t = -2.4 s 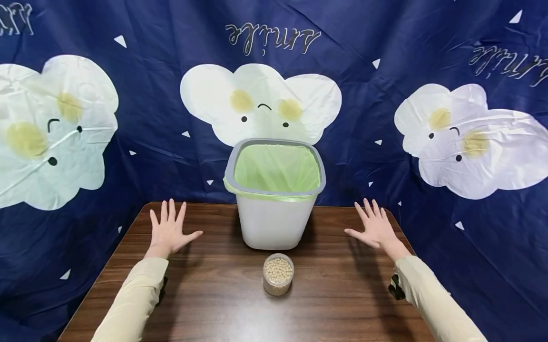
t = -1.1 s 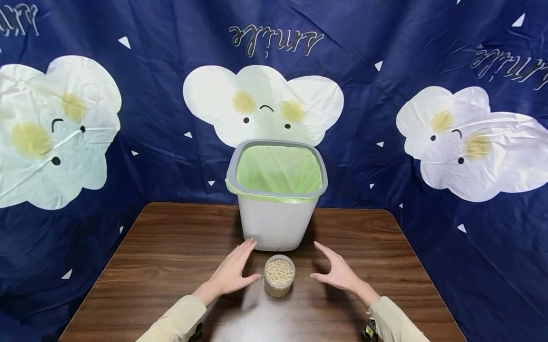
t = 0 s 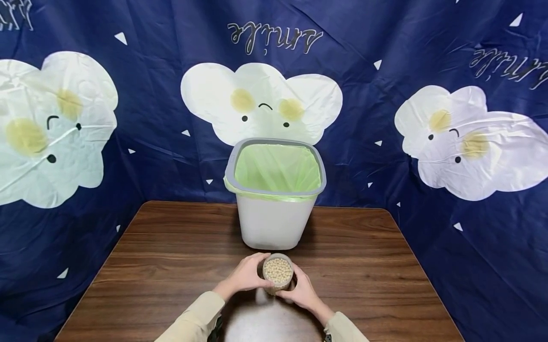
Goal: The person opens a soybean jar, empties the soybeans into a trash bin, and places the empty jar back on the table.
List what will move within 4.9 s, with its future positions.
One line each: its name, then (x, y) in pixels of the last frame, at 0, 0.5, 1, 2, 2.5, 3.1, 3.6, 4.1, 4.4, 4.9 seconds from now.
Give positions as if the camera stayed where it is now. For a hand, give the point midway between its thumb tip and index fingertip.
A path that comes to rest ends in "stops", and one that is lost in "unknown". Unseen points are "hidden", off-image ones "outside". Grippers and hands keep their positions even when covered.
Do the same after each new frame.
clear plastic jar: (278, 277) (277, 278) (278, 263) (278, 236) (278, 239) (279, 236) (277, 228) (276, 239) stops
round translucent jar lid: (277, 270) (276, 270) (277, 254) (276, 227) (275, 230) (277, 229) (273, 220) (272, 229) stops
left hand: (265, 270) (264, 271) (265, 257) (260, 229) (262, 232) (264, 231) (259, 222) (256, 231) stops
right hand: (272, 277) (271, 276) (273, 263) (275, 236) (274, 236) (276, 235) (272, 228) (270, 237) stops

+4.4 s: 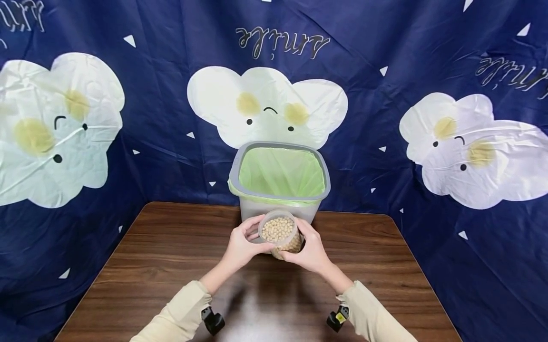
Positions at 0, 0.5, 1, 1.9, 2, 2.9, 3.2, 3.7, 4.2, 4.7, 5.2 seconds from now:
clear plastic jar: (281, 237) (282, 241) (282, 240) (283, 246) (283, 243) (283, 245) (283, 242) (282, 249) (285, 247) (290, 246) (296, 248)
round translucent jar lid: (277, 228) (279, 231) (278, 231) (280, 236) (279, 233) (280, 236) (282, 232) (280, 239) (280, 230) (246, 224) (214, 238)
left hand: (262, 231) (260, 233) (263, 233) (263, 237) (264, 235) (263, 237) (264, 234) (266, 240) (266, 231) (232, 226) (201, 239)
right hand: (276, 236) (278, 239) (277, 240) (278, 245) (278, 242) (278, 245) (279, 241) (278, 249) (281, 246) (287, 247) (293, 248)

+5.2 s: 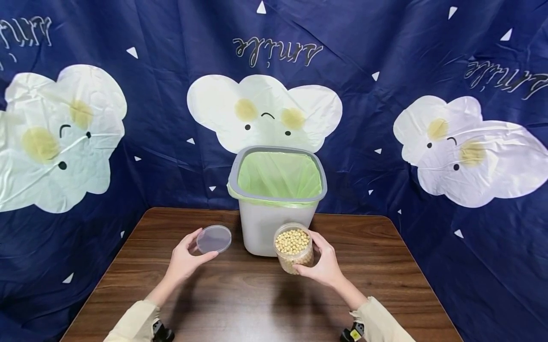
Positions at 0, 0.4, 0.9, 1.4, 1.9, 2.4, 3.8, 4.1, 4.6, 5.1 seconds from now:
clear plastic jar: (294, 248) (296, 250) (298, 250) (300, 251) (303, 252) (308, 251) (334, 205) (340, 183) (334, 164) (327, 165)
round translucent jar lid: (214, 239) (205, 250) (205, 264) stops
left hand: (201, 241) (192, 251) (193, 264) (193, 269) (192, 268) (194, 215) (231, 184) stops

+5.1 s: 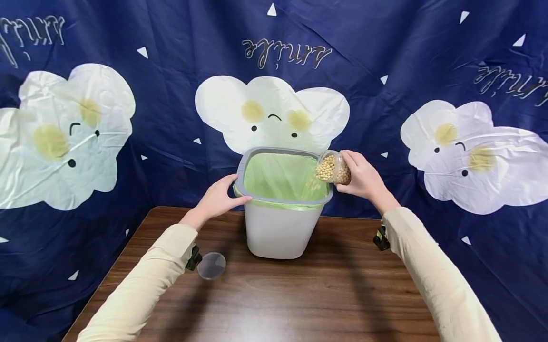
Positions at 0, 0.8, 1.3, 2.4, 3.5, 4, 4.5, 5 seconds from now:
clear plastic jar: (334, 168) (334, 164) (334, 160) (330, 155) (330, 153) (327, 156) (327, 160) (333, 161)
right hand: (333, 169) (332, 163) (332, 160) (329, 154) (327, 151) (325, 153) (325, 158) (331, 159)

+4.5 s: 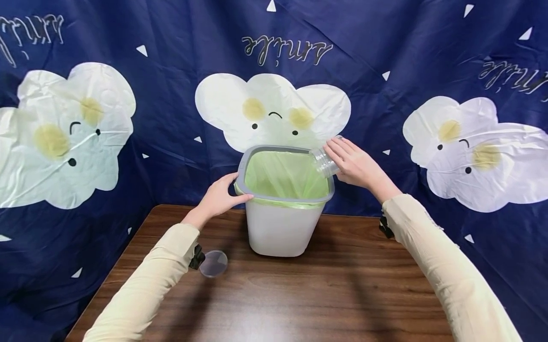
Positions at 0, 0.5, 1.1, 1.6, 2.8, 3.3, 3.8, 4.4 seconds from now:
clear plastic jar: (328, 158) (334, 159) (352, 159) (368, 173) (358, 238) (352, 251) (355, 257) (354, 259)
right hand: (326, 156) (332, 157) (353, 160) (368, 175) (355, 239) (349, 253) (352, 259) (350, 263)

